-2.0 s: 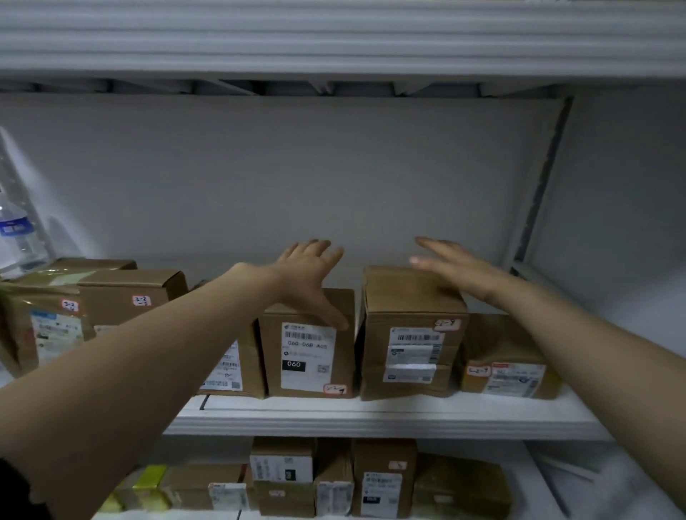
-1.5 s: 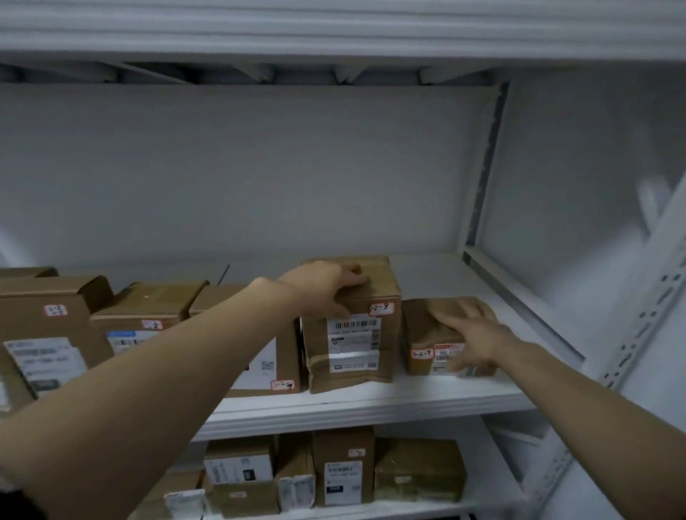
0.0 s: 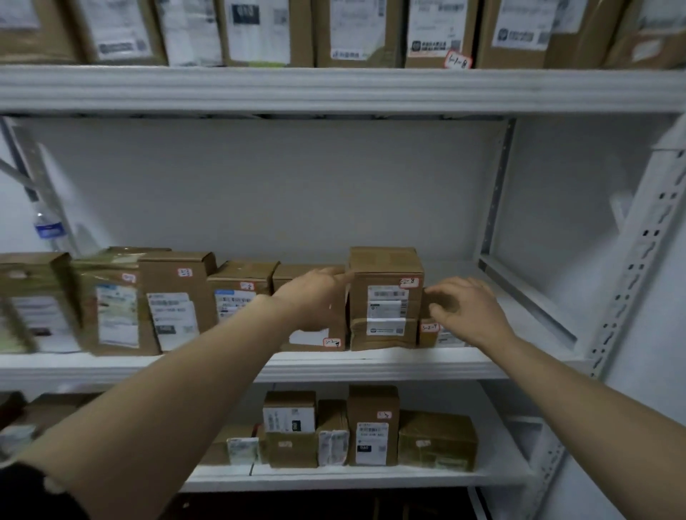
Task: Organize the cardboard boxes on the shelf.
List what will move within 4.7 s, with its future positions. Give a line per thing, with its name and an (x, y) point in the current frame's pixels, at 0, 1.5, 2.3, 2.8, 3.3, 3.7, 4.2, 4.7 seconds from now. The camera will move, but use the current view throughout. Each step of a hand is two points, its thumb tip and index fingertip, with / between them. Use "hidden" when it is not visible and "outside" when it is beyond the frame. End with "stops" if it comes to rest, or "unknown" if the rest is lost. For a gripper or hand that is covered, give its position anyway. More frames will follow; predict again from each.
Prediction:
large cardboard box 3-1-3: (30, 30) (30, 30) (30, 30) outside outside outside outside outside
left hand: (340, 312)/(355, 266) outside/(18, 281) outside outside outside outside outside outside
right hand: (430, 301)/(424, 287) (70, 302)/(51, 263) outside outside outside outside outside outside

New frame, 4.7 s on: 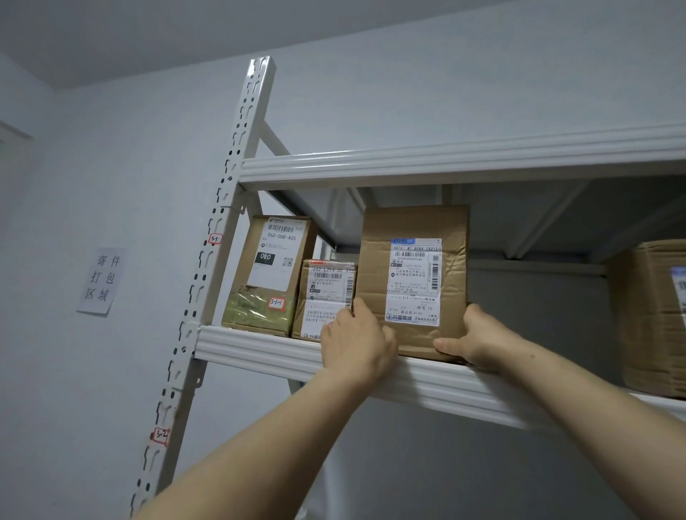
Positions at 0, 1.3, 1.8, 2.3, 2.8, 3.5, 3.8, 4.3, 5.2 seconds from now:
creased cardboard box 3-1-4: (652, 316) outside (573, 308) (533, 310) (539, 310) (534, 321) (560, 303) stops
left hand: (379, 326)/(363, 312) (654, 315)/(615, 283) (565, 321)/(575, 313) (480, 307)/(510, 307) (493, 261)/(506, 214) (536, 242)/(542, 194) outside/(678, 234) outside outside
right hand: (432, 336)/(463, 314) outside (603, 356)/(615, 276) (538, 345)/(537, 327) (545, 328)/(571, 320) (548, 301)/(566, 298) outside outside outside

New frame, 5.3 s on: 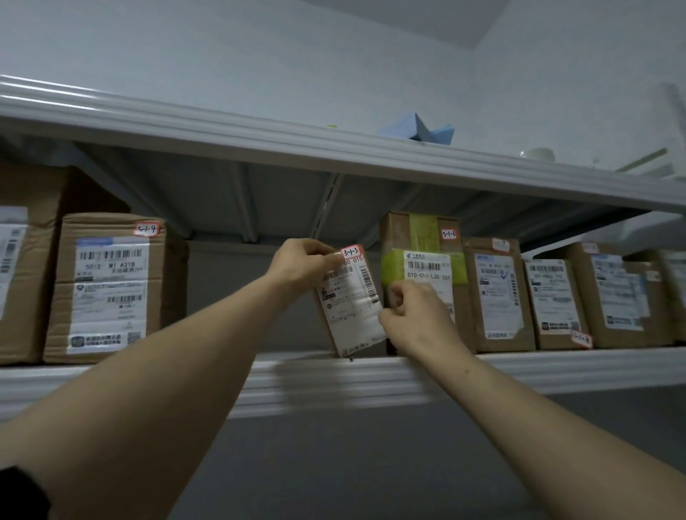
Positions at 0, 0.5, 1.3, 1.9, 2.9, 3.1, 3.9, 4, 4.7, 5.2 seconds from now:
small white-labelled box 3-1-5: (349, 302) (247, 308) (201, 306) (218, 310) stops
yellow-taped box 3-1-6: (427, 277) (427, 277) (427, 277) (427, 277) (393, 283) (361, 276) (341, 264) (339, 254) (289, 286) (287, 287)
left hand: (342, 257)/(340, 258) (242, 268)/(265, 248) (130, 260)/(150, 203) (198, 228)/(206, 181) (389, 323)/(371, 313) (350, 316)/(327, 309) (320, 285)/(318, 289) (312, 276)/(303, 278) (242, 265)/(239, 272) (268, 247)/(280, 232)
right hand: (382, 307)/(382, 297) (244, 339)/(258, 326) (203, 341)/(224, 329) (250, 314)/(275, 272) (413, 336)/(432, 331) (383, 317)/(409, 302) (366, 306)/(384, 295) (359, 304)/(379, 296) (302, 330)/(324, 316) (332, 311)/(345, 293)

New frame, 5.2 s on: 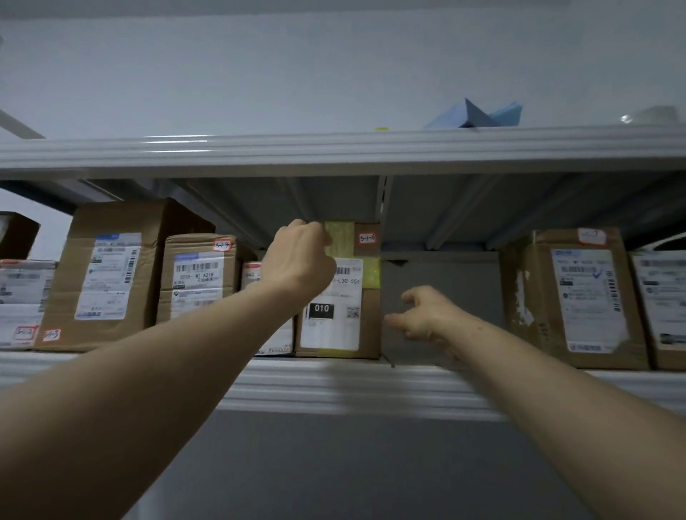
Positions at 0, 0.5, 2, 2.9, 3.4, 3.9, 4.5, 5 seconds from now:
yellow-taped box 3-1-6: (339, 292) (339, 274) stops
cardboard box 3-1-7 with check mark: (581, 298) (586, 298) (439, 298) (484, 278) stops
small cardboard box 3-1-8: (662, 306) (662, 306) (662, 306) (662, 306) (653, 309) (574, 308) (505, 310) (502, 314)
left hand: (313, 253)/(326, 239) (594, 307)/(517, 289) (403, 301)/(400, 298) (566, 264)/(555, 244) outside/(676, 226) (601, 263)/(597, 239) (497, 270)/(509, 249) (525, 263)/(514, 248)
right hand: (383, 315)/(400, 296) (663, 278)/(640, 271) (460, 335)/(463, 326) (652, 286)/(618, 263) outside (636, 345)/(614, 328) (552, 340)/(549, 341) (589, 342)/(575, 332)

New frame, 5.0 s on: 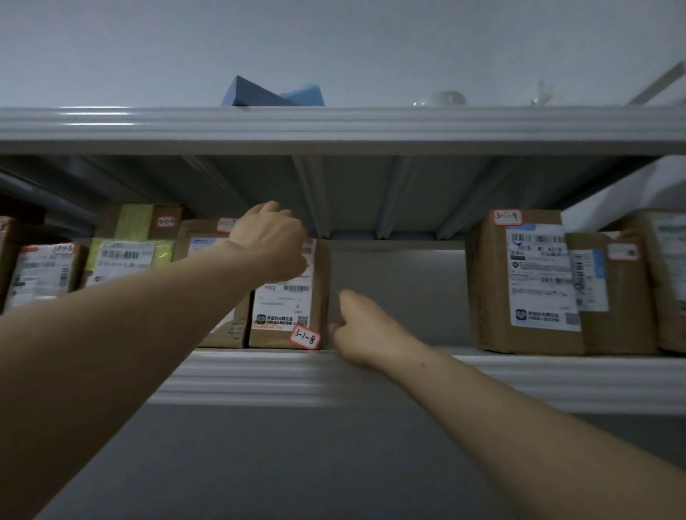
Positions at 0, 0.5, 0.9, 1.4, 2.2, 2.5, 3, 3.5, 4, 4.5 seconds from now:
tall cardboard box 3-1-9: (530, 281) (521, 282) (480, 280) (379, 281) (361, 286) (363, 293) (402, 286) stops
small taped cardboard box 3-1-10: (611, 293) (611, 293) (611, 293) (611, 293) (611, 293) (611, 293) (596, 294) (556, 292) (457, 294) (427, 295)
left hand: (298, 246)/(304, 232) (522, 259)/(473, 269) (482, 262)/(469, 273) (360, 235)/(334, 210) (315, 257)/(317, 258) (378, 215)/(378, 176) (611, 250)/(550, 215) (567, 266)/(538, 259) (462, 258)/(456, 231) (418, 252)/(422, 254)
right hand: (334, 324)/(331, 316) (558, 293)/(567, 253) (498, 307)/(502, 295) (377, 323)/(385, 300) (367, 324)/(371, 307) (421, 296)/(428, 265) (675, 318)/(655, 270) (600, 305)/(615, 257) (463, 326)/(466, 304) (442, 322)/(446, 311)

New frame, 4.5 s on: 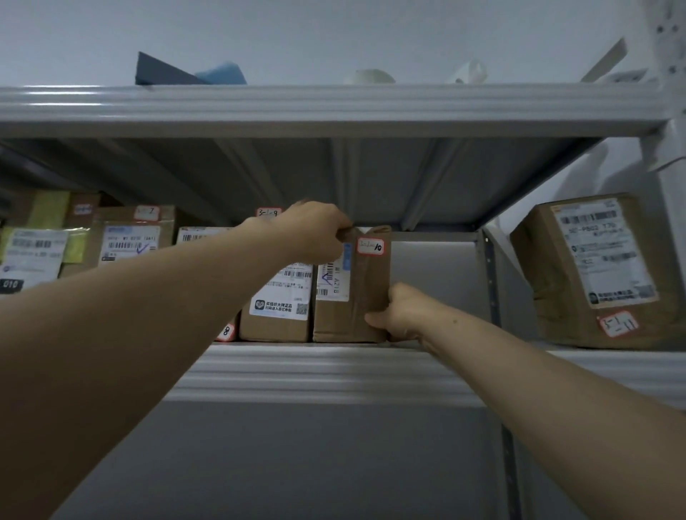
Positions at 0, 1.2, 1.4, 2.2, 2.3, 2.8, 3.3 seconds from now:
small taped cardboard box 3-1-10: (352, 285) (349, 302) stops
dented cardboard box 3-1-11: (598, 271) (580, 274) (593, 272) (451, 273) (442, 272) (425, 276) (427, 273)
left hand: (337, 240)/(345, 242) (484, 234)/(475, 169) (553, 234)/(534, 181) (451, 254)/(444, 209) (438, 256)/(434, 209) (417, 243)/(421, 212) (395, 253)/(388, 197)
right hand: (363, 313)/(374, 302) (595, 249)/(611, 195) (612, 278)/(632, 227) (462, 305)/(474, 281) (455, 310)/(465, 284) (434, 324)/(439, 314) (434, 310)/(477, 269)

